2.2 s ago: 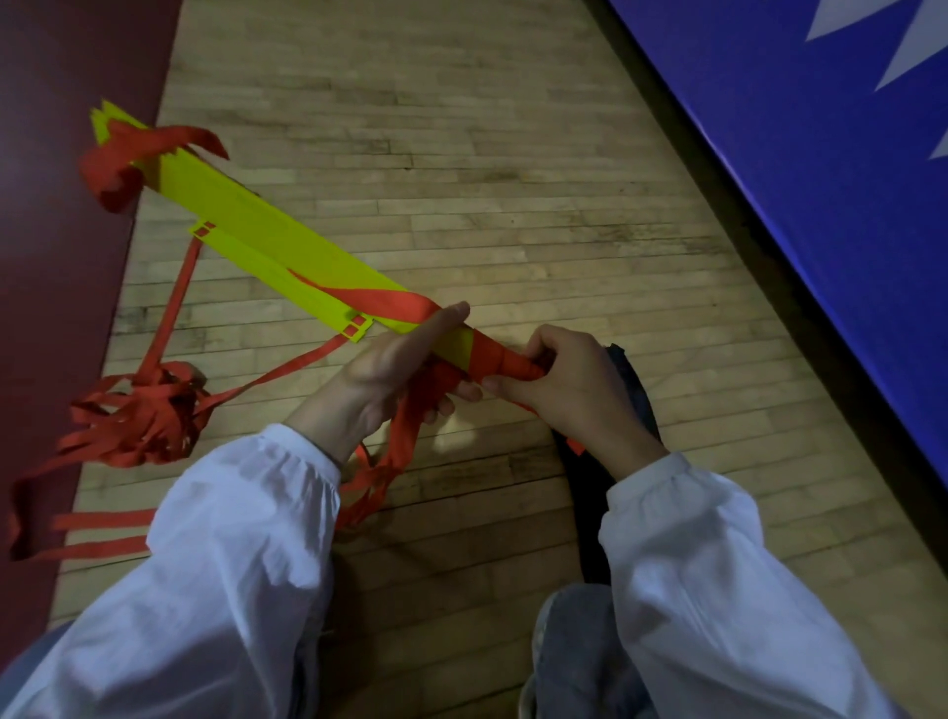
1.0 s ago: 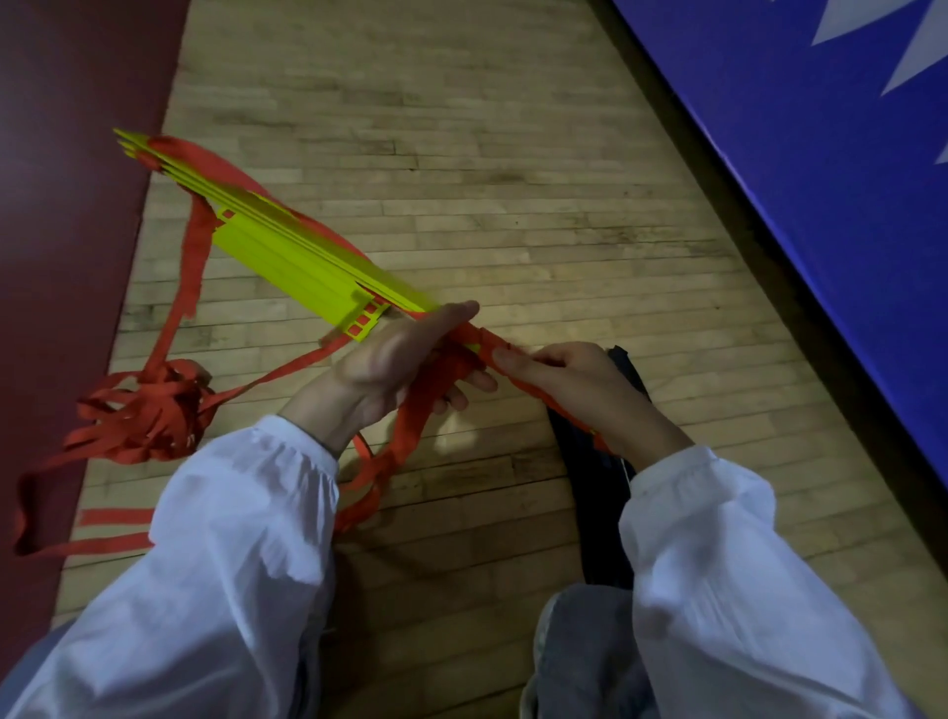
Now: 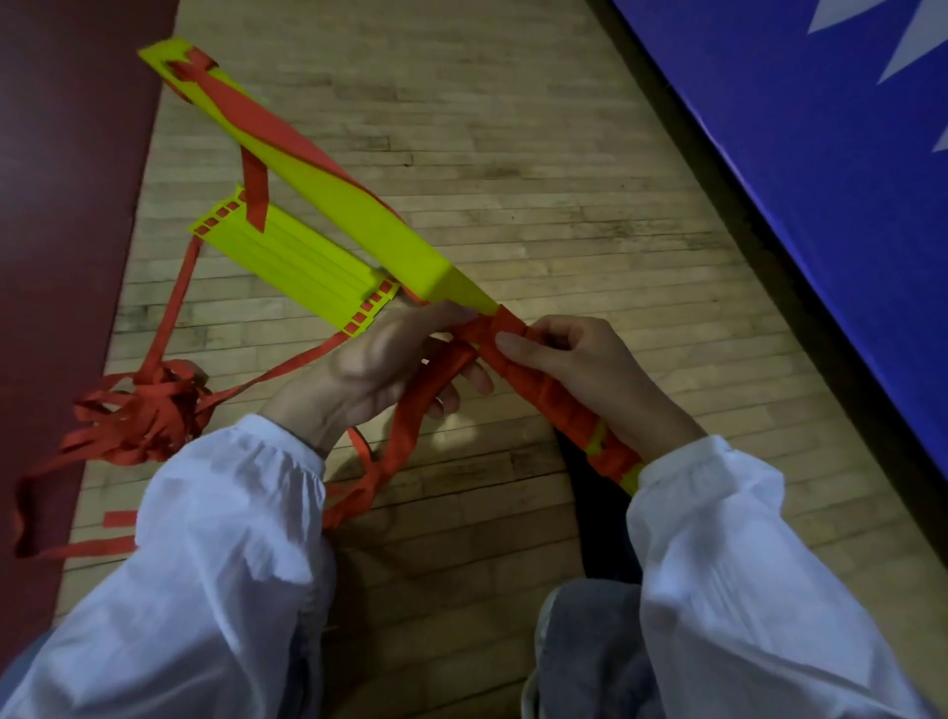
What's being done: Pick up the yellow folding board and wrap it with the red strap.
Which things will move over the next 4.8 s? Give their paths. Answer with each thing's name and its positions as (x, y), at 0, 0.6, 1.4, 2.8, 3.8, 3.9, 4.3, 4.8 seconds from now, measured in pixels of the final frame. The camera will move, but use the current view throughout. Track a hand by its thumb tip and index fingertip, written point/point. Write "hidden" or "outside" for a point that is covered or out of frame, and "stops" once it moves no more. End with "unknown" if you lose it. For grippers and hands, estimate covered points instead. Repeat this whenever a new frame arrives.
yellow slat bundle with red strap: (424, 273) (401, 284) (407, 278) (440, 298) (415, 307) (413, 308) (417, 288) (418, 261)
left hand: (480, 308)/(496, 347) (472, 283)/(487, 356) (450, 259)/(489, 350) (482, 338)/(497, 372) (478, 308)/(490, 374) (475, 311)/(487, 374) (483, 313)/(497, 360) (473, 276)/(492, 354)
right hand: (494, 332)/(502, 349) (478, 356)/(523, 356) (490, 326)/(486, 369) (494, 346)/(499, 344) (476, 359)/(497, 345) (477, 355)/(493, 344) (497, 335)/(485, 372) (500, 325)/(498, 332)

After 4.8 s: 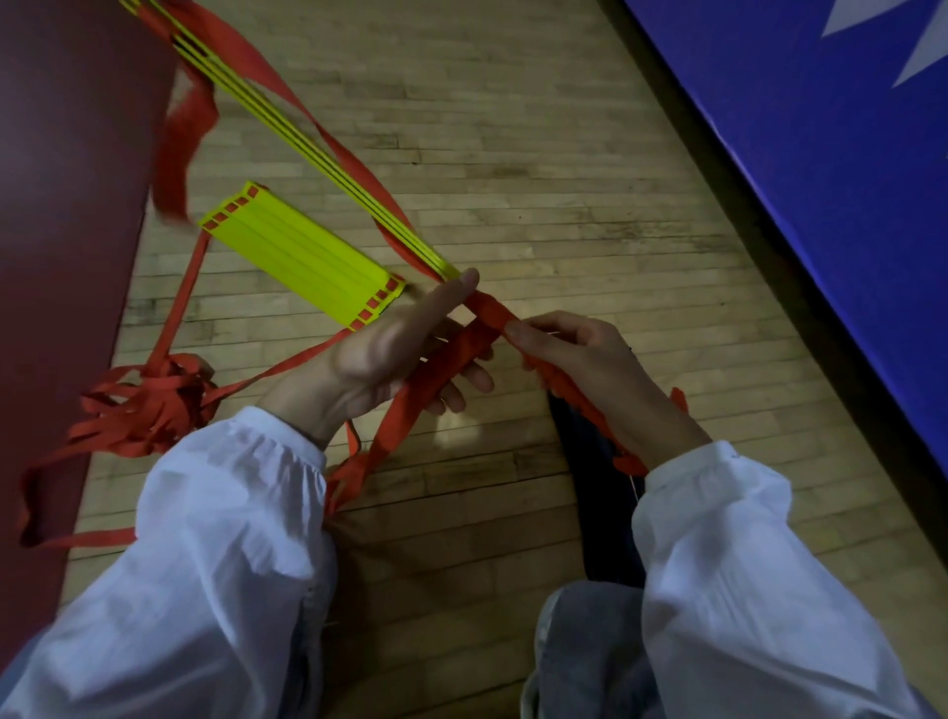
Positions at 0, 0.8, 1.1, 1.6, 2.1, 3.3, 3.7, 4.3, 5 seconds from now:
yellow slat bundle with red strap: (427, 258) (441, 277) (440, 275) (436, 285) (434, 295) (440, 295) (449, 290) (457, 293) (438, 315)
left hand: (481, 274)/(499, 353) (492, 329)/(497, 358) (495, 321)/(505, 360) (493, 300)/(493, 367) (496, 308)/(492, 364) (490, 321)/(487, 361) (498, 331)/(484, 367) (493, 317)/(495, 379) (488, 309)/(485, 372)
right hand: (507, 324)/(505, 330) (500, 337)/(507, 340) (504, 337)/(516, 331) (495, 348)/(528, 348) (507, 324)/(504, 356) (495, 346)/(517, 338) (506, 335)/(505, 348) (512, 338)/(529, 346) (486, 363)/(515, 356)

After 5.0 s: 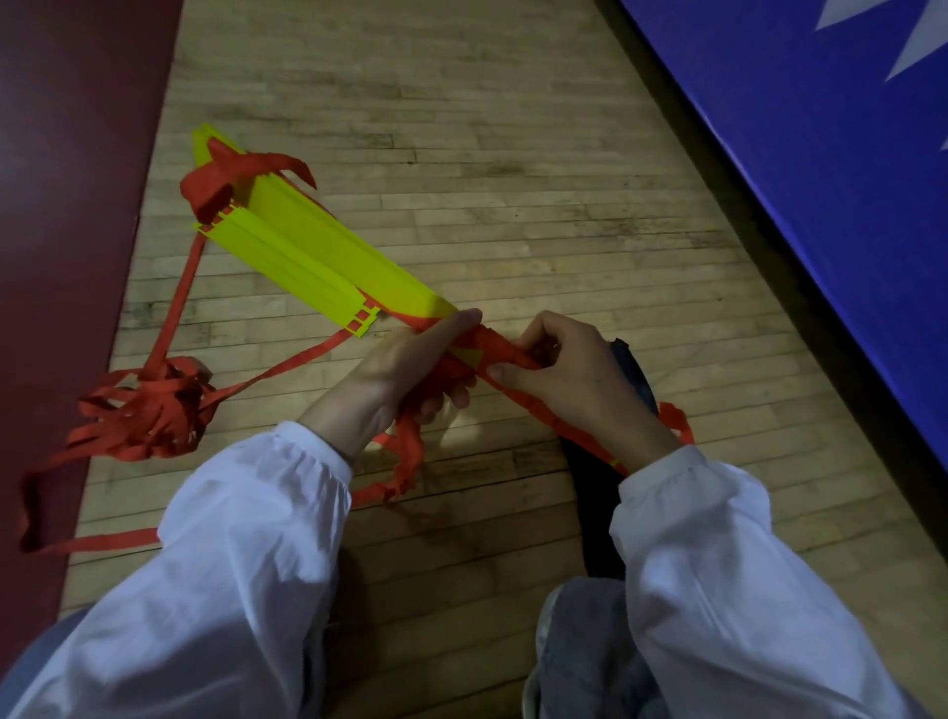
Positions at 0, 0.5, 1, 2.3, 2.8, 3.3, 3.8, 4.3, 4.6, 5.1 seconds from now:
yellow slat bundle with red strap: (432, 314) (442, 304) (464, 290) (463, 302) (445, 308) (446, 310) (478, 288) (458, 303) (451, 314) (466, 308)
left hand: (483, 308)/(481, 370) (495, 302)/(492, 369) (487, 292)/(485, 375) (496, 331)/(502, 382) (486, 305)/(486, 378) (491, 313)/(489, 376) (483, 290)/(486, 374) (484, 308)/(485, 361) (476, 324)/(484, 364) (486, 336)/(503, 360)
right hand: (481, 361)/(511, 354) (509, 325)/(496, 357) (520, 318)/(508, 343) (508, 342)/(514, 340) (493, 350)/(512, 345) (504, 330)/(492, 371) (523, 311)/(508, 350) (502, 327)/(503, 357) (497, 336)/(503, 355) (508, 345)/(512, 345)

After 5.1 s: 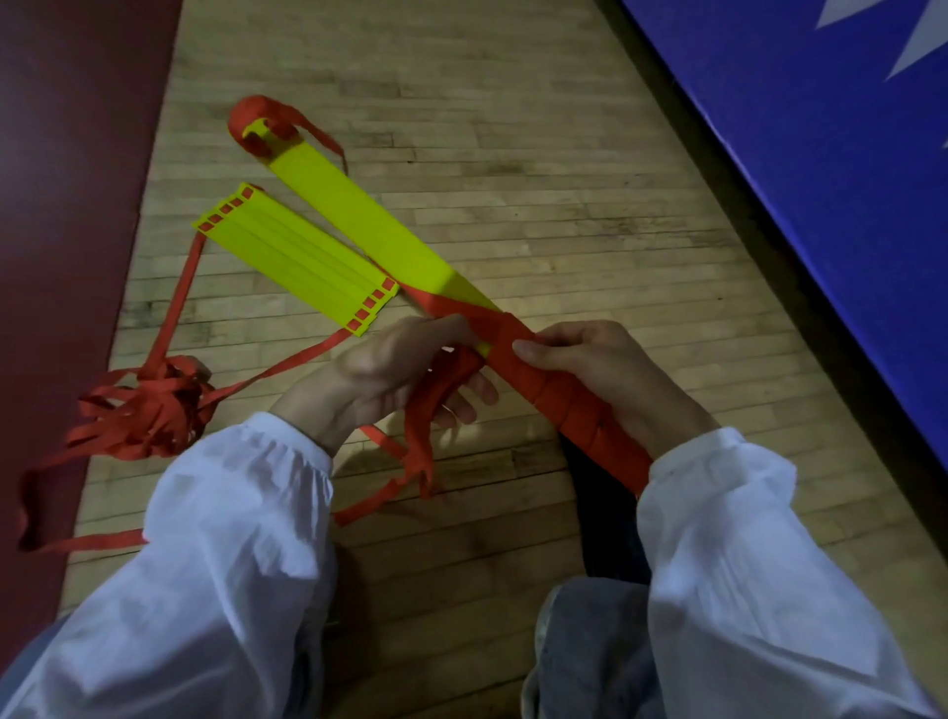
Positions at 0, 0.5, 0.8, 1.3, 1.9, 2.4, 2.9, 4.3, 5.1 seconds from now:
yellow slat bundle with red strap: (464, 307) (438, 314) (435, 315) (450, 307) (457, 314) (458, 324) (452, 309) (461, 301) (466, 321)
left hand: (484, 335)/(501, 359) (481, 303)/(501, 373) (477, 309)/(494, 366) (487, 305)/(503, 366) (481, 294)/(483, 370) (475, 325)/(482, 363) (487, 319)/(489, 367) (491, 293)/(496, 353) (480, 332)/(500, 357)
right hand: (506, 344)/(510, 344) (489, 356)/(508, 350) (494, 329)/(505, 341) (502, 321)/(492, 383) (495, 328)/(494, 341) (494, 341)/(496, 347) (492, 350)/(501, 343) (504, 329)/(500, 349) (506, 329)/(502, 352)

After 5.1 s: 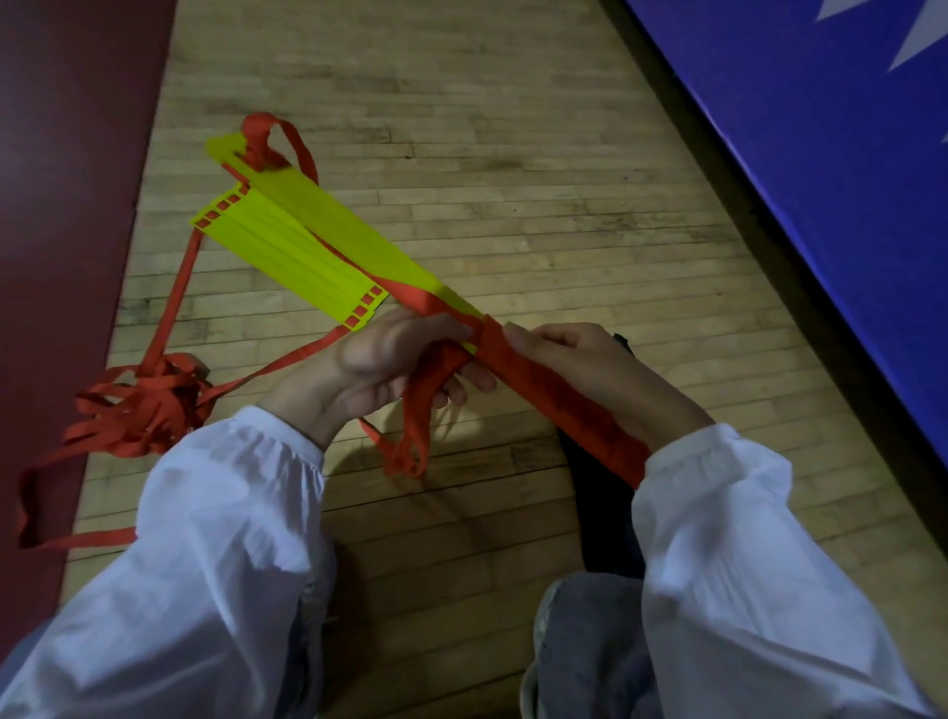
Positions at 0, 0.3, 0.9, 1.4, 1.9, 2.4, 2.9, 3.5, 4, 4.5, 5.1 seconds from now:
left hand: (477, 327)/(496, 352) (479, 328)/(499, 354) (473, 290)/(486, 373) (476, 302)/(478, 366) (485, 291)/(485, 362) (482, 313)/(485, 369) (477, 332)/(485, 375) (476, 310)/(475, 390) (481, 304)/(475, 380) (484, 298)/(487, 372) (482, 325)/(494, 366)
right hand: (502, 324)/(498, 347) (501, 330)/(502, 342) (497, 341)/(518, 340) (485, 348)/(505, 352) (509, 320)/(490, 364) (503, 327)/(499, 342) (499, 335)/(499, 350) (492, 344)/(518, 338) (484, 358)/(511, 351) (512, 312)/(496, 366) (497, 331)/(497, 345)

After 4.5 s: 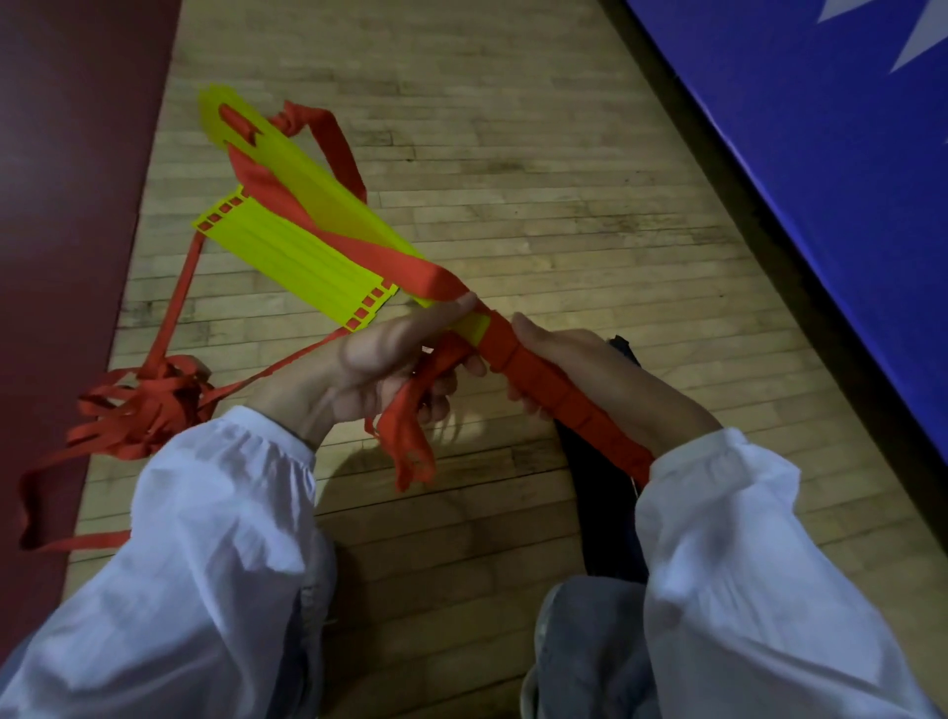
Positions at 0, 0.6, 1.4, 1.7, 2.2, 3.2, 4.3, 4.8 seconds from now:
yellow slat bundle with red strap: (467, 319) (464, 332) (474, 318) (476, 315) (468, 330) (488, 311) (474, 335) (477, 333)
left hand: (481, 301)/(485, 376) (479, 329)/(492, 369) (471, 334)/(505, 357) (466, 324)/(505, 357) (473, 298)/(489, 360) (484, 348)/(496, 336) (465, 325)/(483, 357) (467, 342)/(486, 367)
right hand: (510, 315)/(495, 370) (495, 334)/(495, 348) (498, 330)/(508, 341) (499, 334)/(521, 336) (487, 358)/(523, 349) (521, 302)/(494, 348) (487, 351)/(496, 336) (495, 346)/(499, 342)

